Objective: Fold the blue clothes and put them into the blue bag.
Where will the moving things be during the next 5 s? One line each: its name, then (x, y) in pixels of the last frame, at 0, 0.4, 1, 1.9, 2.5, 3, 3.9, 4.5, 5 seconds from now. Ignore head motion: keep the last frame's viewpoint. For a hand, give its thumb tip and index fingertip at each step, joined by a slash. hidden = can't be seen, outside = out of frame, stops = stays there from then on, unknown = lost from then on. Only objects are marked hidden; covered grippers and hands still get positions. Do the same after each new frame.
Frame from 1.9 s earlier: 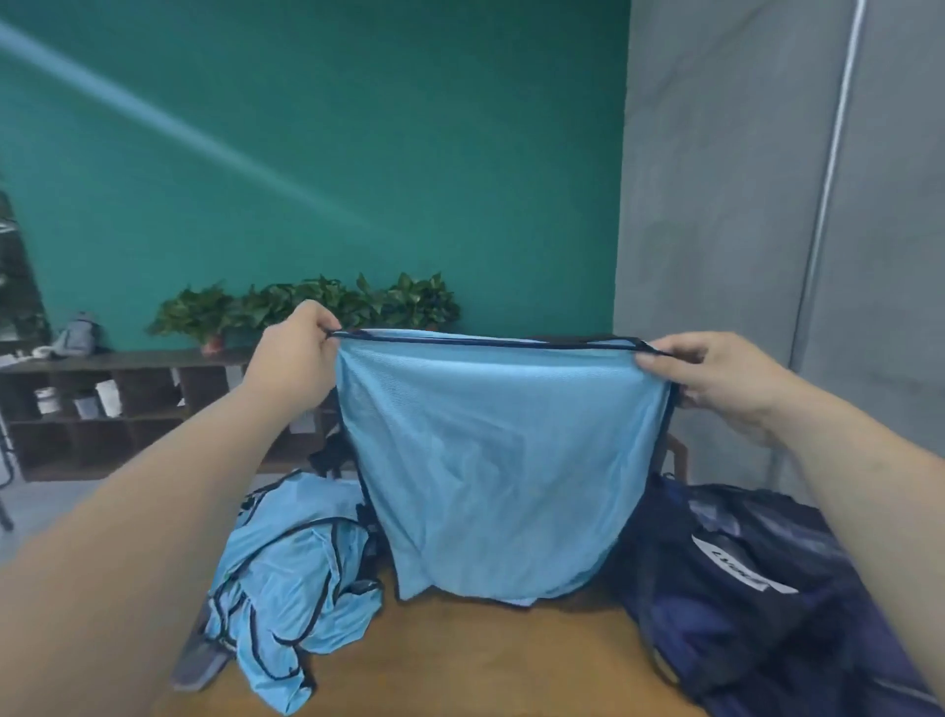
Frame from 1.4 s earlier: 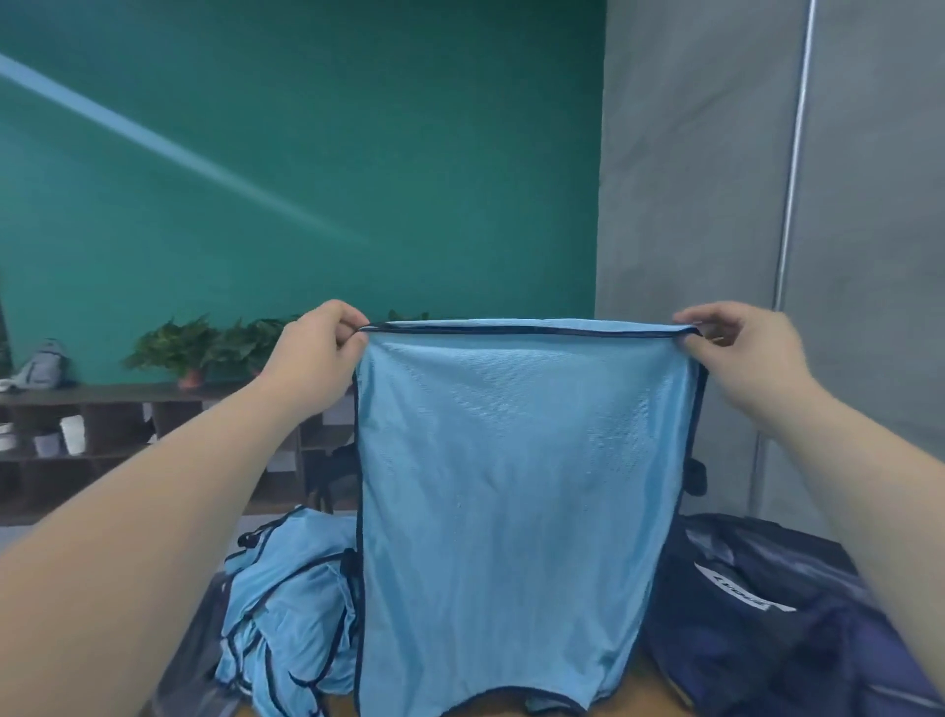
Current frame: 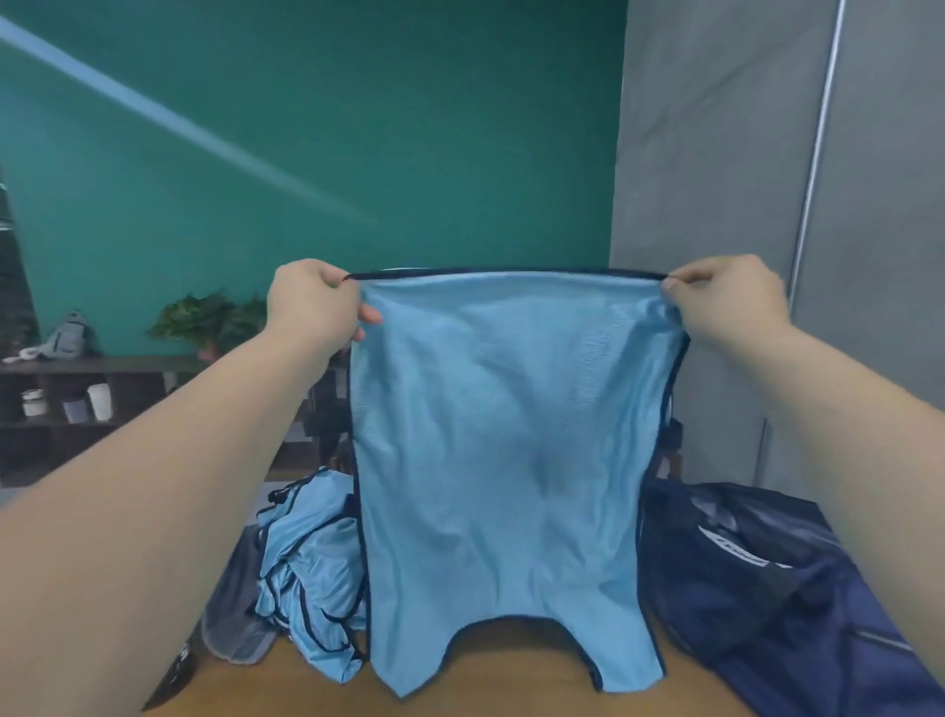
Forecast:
light blue sports vest with black trim: (509, 466) (534, 395) (512, 359) (511, 566) (508, 586) (528, 674) outside outside outside
left hand: (346, 293)/(351, 288) (337, 220)/(331, 218) (403, 279)/(395, 279) (395, 637)/(393, 632) (363, 653)/(370, 642) (347, 663)/(354, 668) (394, 700)/(390, 637) (522, 689)/(515, 639) (522, 688)/(501, 627)
right hand: (670, 285)/(665, 294) (779, 223)/(765, 218) (675, 286)/(667, 284) (651, 627)/(648, 624) (669, 648)/(662, 637) (719, 659)/(715, 646) (644, 688)/(652, 659) (606, 613)/(620, 598) (560, 617)/(581, 588)

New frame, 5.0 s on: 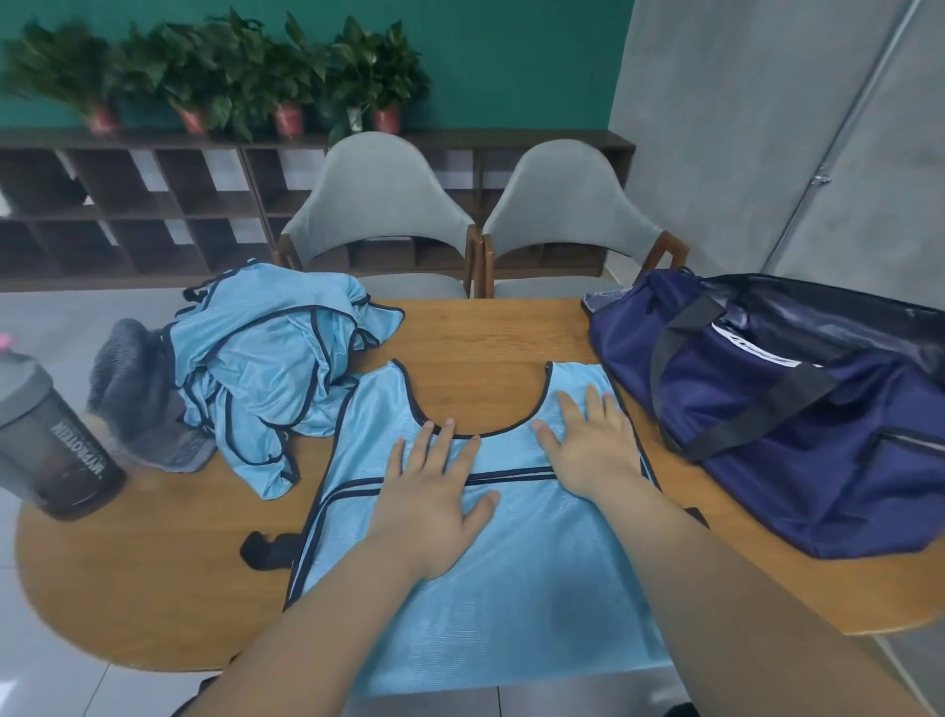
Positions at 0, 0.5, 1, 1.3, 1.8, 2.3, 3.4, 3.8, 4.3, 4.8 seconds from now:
light blue sports vest with black trim: (499, 535) (501, 561) (500, 542) (499, 542) (498, 541) (499, 540) (495, 519) (492, 516) (494, 515) (506, 531)
left hand: (494, 489)/(473, 431) (413, 427)/(402, 402) (397, 396)/(398, 386) (407, 410)/(420, 379) (412, 373)/(402, 370) (376, 374)/(392, 363) (376, 352)/(384, 349) (387, 344)/(368, 347) (343, 330)/(353, 323) (434, 429)/(409, 395)
right hand: (539, 419)/(564, 389) (450, 423)/(443, 395) (436, 408)/(429, 402) (447, 411)/(429, 392) (447, 417)/(428, 382) (447, 420)/(437, 376) (410, 372)/(408, 358) (411, 362)/(417, 364) (422, 353)/(428, 350) (470, 406)/(466, 396)

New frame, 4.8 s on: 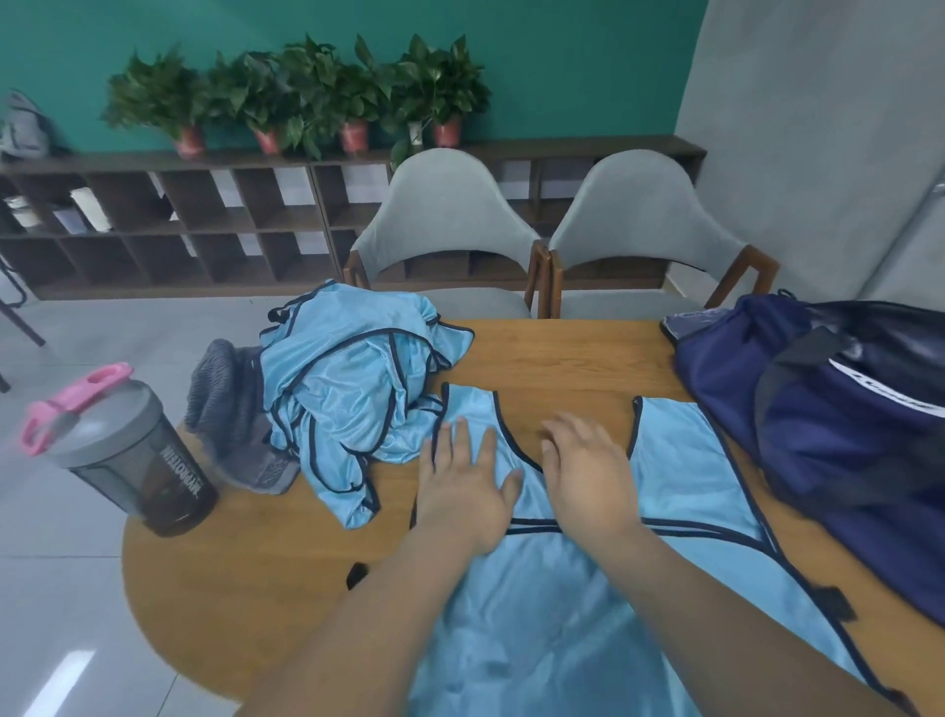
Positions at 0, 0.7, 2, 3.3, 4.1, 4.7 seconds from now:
light blue sports vest with black trim: (594, 579) (590, 601) (609, 603) (602, 542) (581, 526) (580, 517)
left hand: (515, 464)/(486, 424) (532, 523)/(513, 500) (465, 535)/(459, 515) (449, 423)/(464, 420) (439, 456)/(450, 415) (541, 464)/(530, 416)
right hand: (554, 441)/(546, 428) (671, 518)/(668, 514) (753, 534)/(751, 532) (765, 462)/(733, 431) (724, 490)/(719, 438) (616, 469)/(636, 435)

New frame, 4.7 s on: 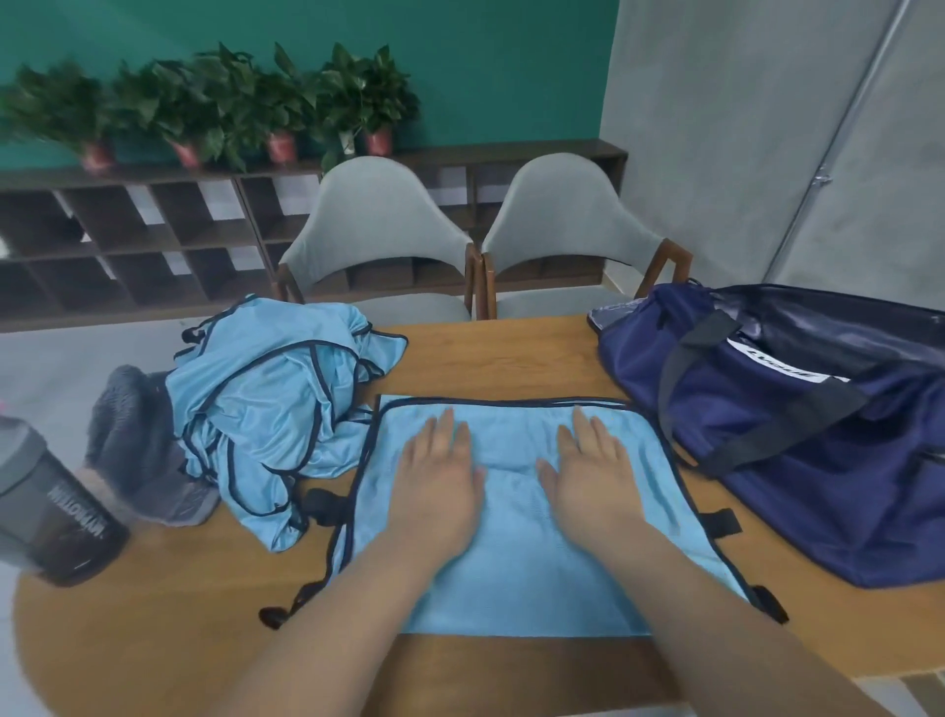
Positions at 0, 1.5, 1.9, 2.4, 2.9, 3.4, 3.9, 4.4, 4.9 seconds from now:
light blue sports vest with black trim: (514, 512) (516, 552) (510, 549) (520, 550) (520, 552) (511, 575) (473, 586) (419, 575) (492, 552)
left hand: (472, 464)/(459, 417) (429, 562)/(417, 501) (646, 621)/(632, 553) outside/(724, 622) (713, 675)/(745, 661) (686, 622)/(695, 598) (383, 615)/(363, 591) (295, 608)/(268, 579) (352, 520)/(335, 494)
right hand: (545, 461)/(564, 427) (590, 548)/(612, 499) (639, 497)/(632, 462) (667, 477)/(650, 430) (660, 468)/(667, 452) (675, 430)/(676, 420) (513, 410)/(513, 409) (455, 451)/(434, 437) (520, 485)/(527, 449)

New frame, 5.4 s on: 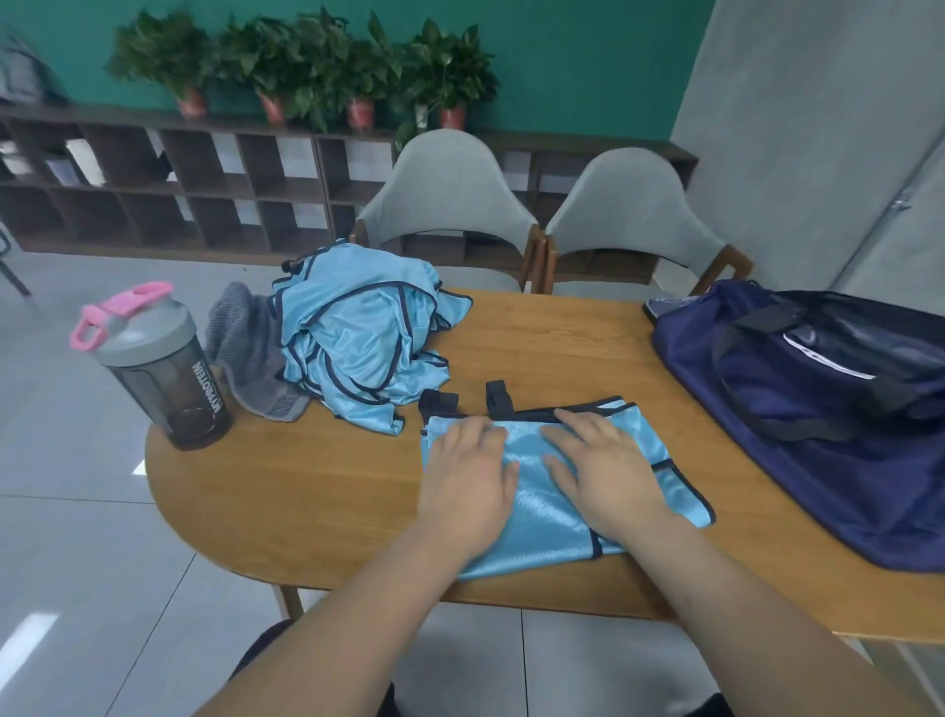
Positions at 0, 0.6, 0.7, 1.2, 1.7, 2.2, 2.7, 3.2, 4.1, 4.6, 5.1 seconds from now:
left hand: (512, 457)/(503, 428) (530, 459)/(509, 405) (515, 443)/(495, 400) (464, 402)/(449, 385) (446, 395)/(437, 371) (534, 452)/(505, 400) (532, 466)/(515, 408) (573, 503)/(565, 447) (684, 577)/(667, 544) (691, 584)/(687, 566) (662, 539)/(682, 529)
right hand: (548, 455)/(550, 432) (569, 445)/(591, 413) (572, 442)/(586, 412) (619, 427)/(626, 406) (616, 423)/(624, 406) (571, 445)/(568, 409) (600, 462)/(599, 422) (657, 451)/(660, 420) (659, 447)/(668, 439) (651, 444)/(657, 437) (669, 438)/(677, 427)

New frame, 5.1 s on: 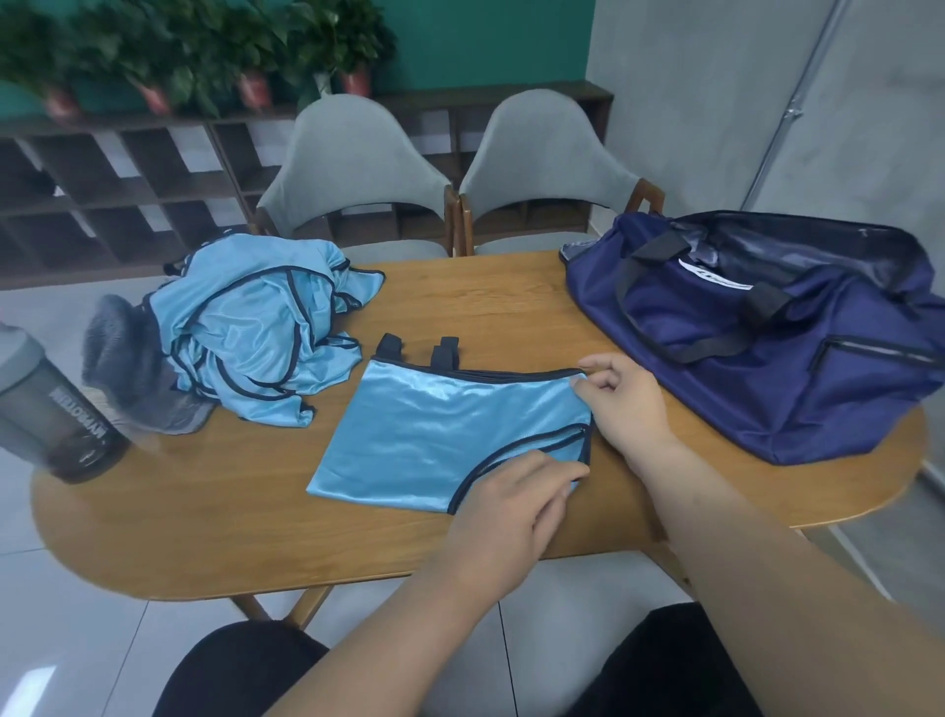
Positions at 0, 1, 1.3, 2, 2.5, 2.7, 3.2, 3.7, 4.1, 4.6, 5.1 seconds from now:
light blue sports vest with black trim: (458, 438) (400, 437) (401, 434) (422, 417) (429, 420) (426, 418) (423, 418) (420, 418) (424, 415) stops
left hand: (561, 477)/(580, 464) (342, 461)/(341, 464) (336, 470)/(332, 468) (330, 466)/(338, 452) (413, 400)/(398, 362) (409, 406)/(391, 368) (412, 450)/(408, 398) (376, 456)/(399, 425) (414, 478)/(408, 469) (407, 475)/(400, 479) (402, 477)/(403, 452)
right hand: (575, 378)/(581, 366) (383, 348)/(378, 336) (381, 369)/(376, 353) (381, 408)/(378, 381) (422, 403)/(433, 364) (422, 401)/(432, 362) (448, 449)/(459, 398) (438, 485)/(438, 421) (472, 471)/(454, 437) (487, 472)/(460, 454) (468, 447)/(472, 450)

